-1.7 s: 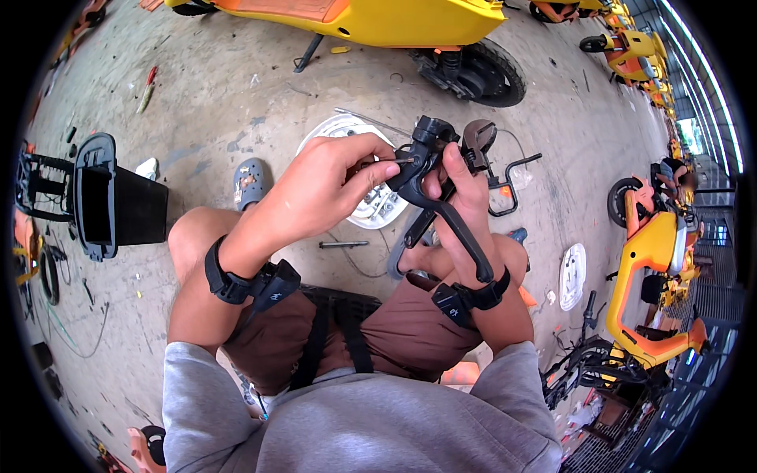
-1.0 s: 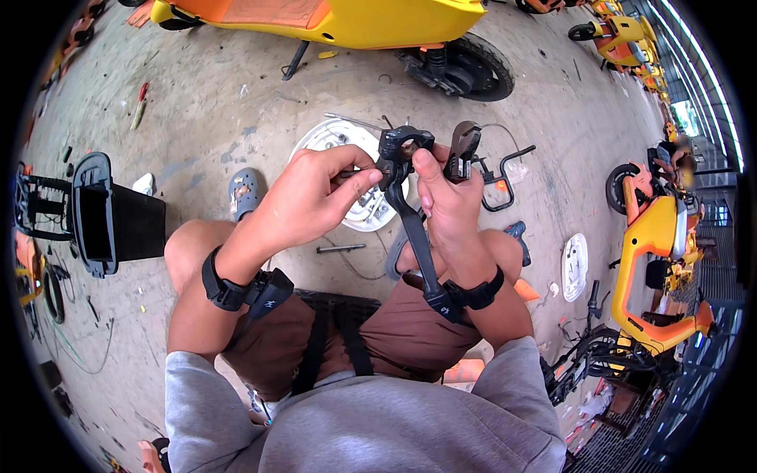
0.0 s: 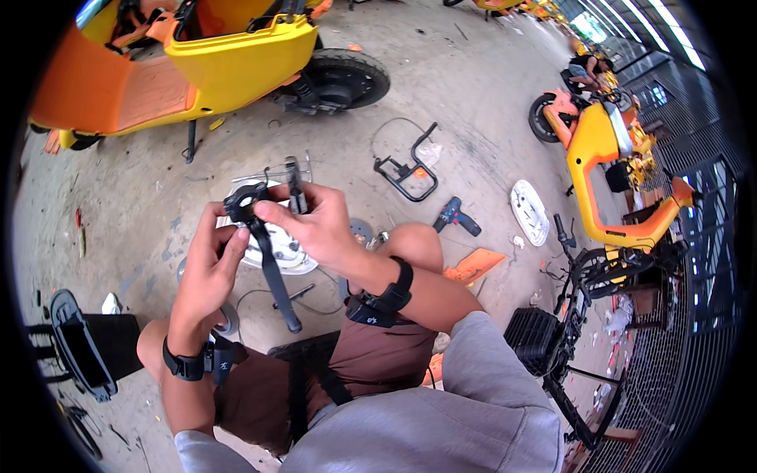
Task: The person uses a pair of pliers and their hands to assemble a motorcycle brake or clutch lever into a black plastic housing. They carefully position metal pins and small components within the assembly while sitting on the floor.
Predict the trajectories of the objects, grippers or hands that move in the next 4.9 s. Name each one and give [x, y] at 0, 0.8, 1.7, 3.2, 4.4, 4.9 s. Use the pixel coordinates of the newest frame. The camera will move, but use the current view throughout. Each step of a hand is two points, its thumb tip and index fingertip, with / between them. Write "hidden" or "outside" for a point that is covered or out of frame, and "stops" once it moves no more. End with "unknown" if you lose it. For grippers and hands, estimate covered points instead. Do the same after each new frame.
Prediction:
black brake lever assembly: [257, 231] [252, 240] [267, 238] [234, 248] [235, 249] [243, 250]
adjustable wrench: [296, 195] [275, 206] [298, 201] [286, 229] [281, 230] [287, 233]
left hand: [246, 233]/[237, 220] [256, 234]/[239, 204] [267, 234]/[249, 190] [231, 246]/[229, 206] [230, 240]/[220, 198] [241, 239]/[231, 200]
right hand: [262, 207]/[269, 204] [250, 226]/[257, 214] [260, 213]/[266, 204] [272, 254]/[263, 208] [272, 254]/[257, 202] [279, 261]/[263, 202]

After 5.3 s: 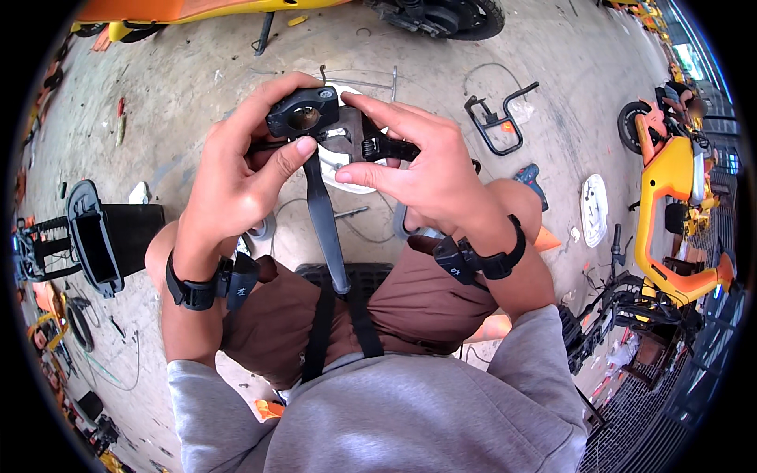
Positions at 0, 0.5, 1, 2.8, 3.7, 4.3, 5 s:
black brake lever assembly: [311, 154] [309, 146] [314, 163] [286, 167] [299, 180] [303, 184] [297, 174]
adjustable wrench: [374, 144] [371, 133] [376, 142] [366, 144] [370, 172] [370, 173] [357, 162]
left hand: [310, 142]/[310, 89] [303, 131]/[300, 78] [315, 143]/[316, 91] [284, 146]/[279, 87] [294, 167]/[307, 111] [300, 173]/[317, 118] [294, 162]/[299, 105]
right hand: [344, 179]/[351, 99] [346, 170]/[354, 92] [370, 157]/[367, 125] [375, 149]/[365, 104] [360, 158]/[343, 138] [358, 152]/[348, 141] [353, 154]/[344, 125]

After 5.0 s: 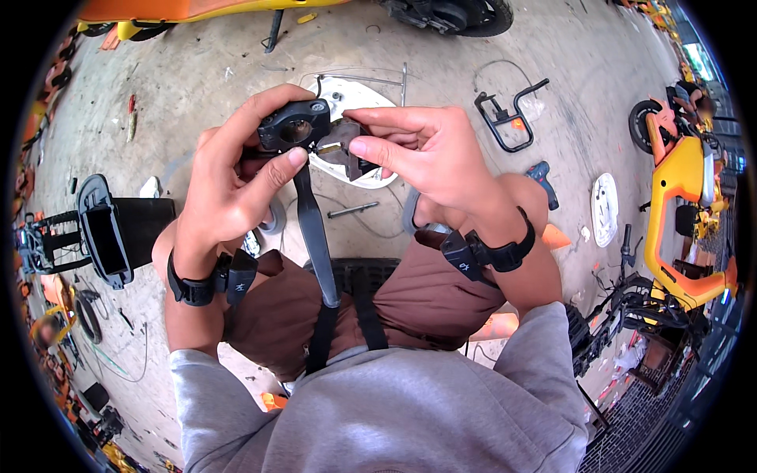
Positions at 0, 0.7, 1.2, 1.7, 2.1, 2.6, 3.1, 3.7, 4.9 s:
black brake lever assembly: [300, 166] [303, 165] [301, 165] [304, 171] [298, 173] [291, 165] [311, 174] [307, 177] [274, 168]
adjustable wrench: [361, 154] [359, 155] [356, 144] [353, 164] [371, 162] [390, 121] [374, 165] [371, 166] [357, 148]
left hand: [298, 154]/[302, 99] [301, 152]/[302, 97] [302, 146]/[302, 96] [303, 146]/[321, 115] [301, 141]/[303, 149] [293, 139]/[291, 84] [309, 160]/[317, 102] [303, 168]/[316, 112] [282, 136]/[303, 114]
right hand: [356, 145]/[347, 117] [354, 140]/[347, 119] [361, 158]/[358, 123] [381, 178]/[360, 163] [388, 189]/[361, 179] [395, 121]/[394, 87] [364, 142]/[355, 128] [359, 144]/[350, 128] [362, 178]/[343, 163]

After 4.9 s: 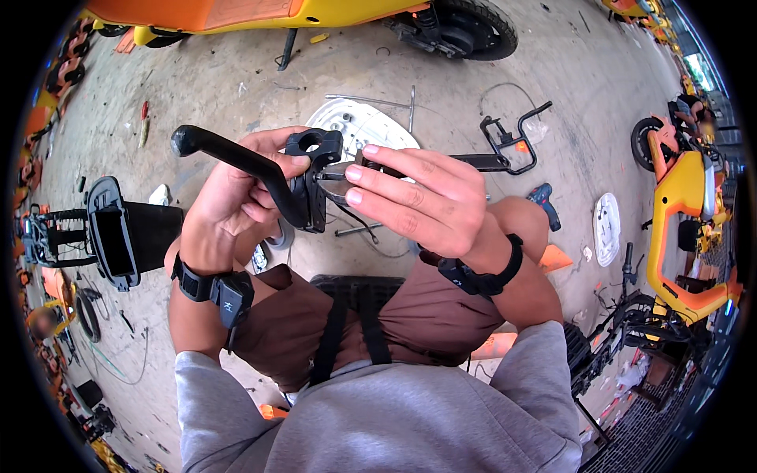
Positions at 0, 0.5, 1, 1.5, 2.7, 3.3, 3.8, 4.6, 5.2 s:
black brake lever assembly: [293, 187] [296, 168] [324, 190] [328, 197] [332, 196] [329, 194] [323, 182] [299, 174] [290, 168]
adjustable wrench: [373, 173] [357, 181] [384, 182] [388, 191] [384, 192] [382, 189] [368, 171] [376, 167] [422, 132]
left hand: [303, 157]/[322, 137] [305, 147]/[312, 111] [324, 179]/[333, 128] [324, 189]/[340, 140] [326, 188]/[343, 139] [325, 185]/[338, 137] [323, 164]/[324, 121] [293, 149]/[301, 145] [288, 149]/[299, 110]
right hand: [376, 200]/[361, 186] [380, 186]/[369, 169] [377, 164]/[367, 144] [376, 171]/[366, 156] [374, 172]/[363, 158] [370, 171]/[362, 155] [375, 174]/[369, 148] [383, 198]/[367, 182] [424, 113]/[426, 88]

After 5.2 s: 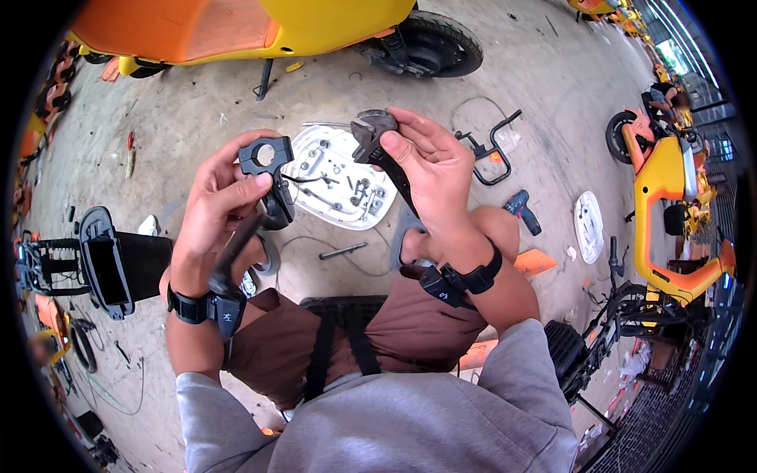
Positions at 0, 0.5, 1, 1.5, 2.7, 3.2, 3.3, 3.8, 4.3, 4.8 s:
black brake lever assembly: [270, 195] [301, 211] [304, 214] [289, 206] [264, 193] [302, 217] stops
adjustable wrench: [386, 154] [356, 205] [359, 205] [328, 195] [288, 211] [345, 216] [349, 217] [356, 216] [366, 210] [371, 213]
left hand: [267, 178]/[274, 141] [300, 202]/[304, 157] [300, 207]/[309, 161] [289, 183]/[295, 152] [268, 173]/[281, 146] [302, 208]/[306, 160] [301, 210]/[309, 162] [302, 217]/[313, 170] stops
right hand: [385, 136]/[387, 112] [346, 187]/[337, 171] [345, 189]/[337, 172] [345, 203]/[335, 188] [346, 210]/[339, 195] [348, 189]/[339, 176] [349, 190]/[339, 177] stops

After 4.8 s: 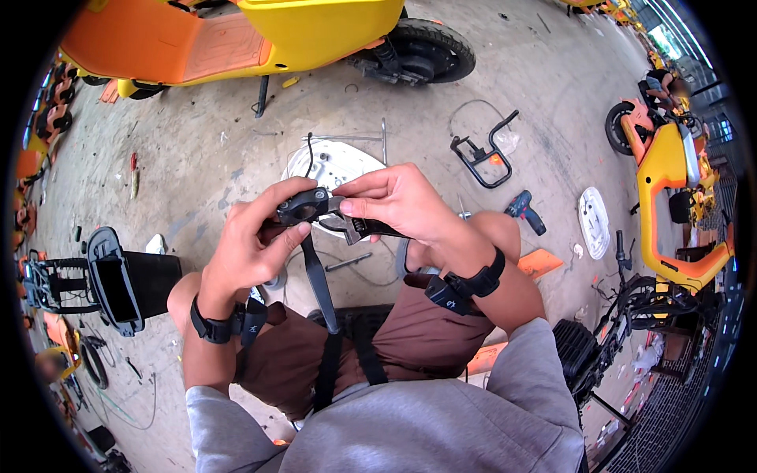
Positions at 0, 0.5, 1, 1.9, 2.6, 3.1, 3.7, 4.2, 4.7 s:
black brake lever assembly: [305, 232] [307, 226] [291, 219] [292, 190] [290, 181] [293, 163] stops
adjustable wrench: [361, 225] [356, 220] [313, 212] [353, 216] [340, 226] stops
left hand: [304, 227]/[308, 184] [306, 221]/[307, 180] [291, 203]/[297, 171] [283, 182]/[278, 141] [293, 177]/[291, 135] [282, 158]/[276, 111] [290, 157]/[282, 117] stops
right hand: [343, 205]/[334, 195] [341, 203]/[332, 192] [340, 216]/[334, 197] [356, 193]/[361, 190] [348, 165]/[345, 169] [316, 145]/[310, 165] [311, 163]/[310, 148] [311, 160]/[306, 145] [313, 161]/[306, 153]

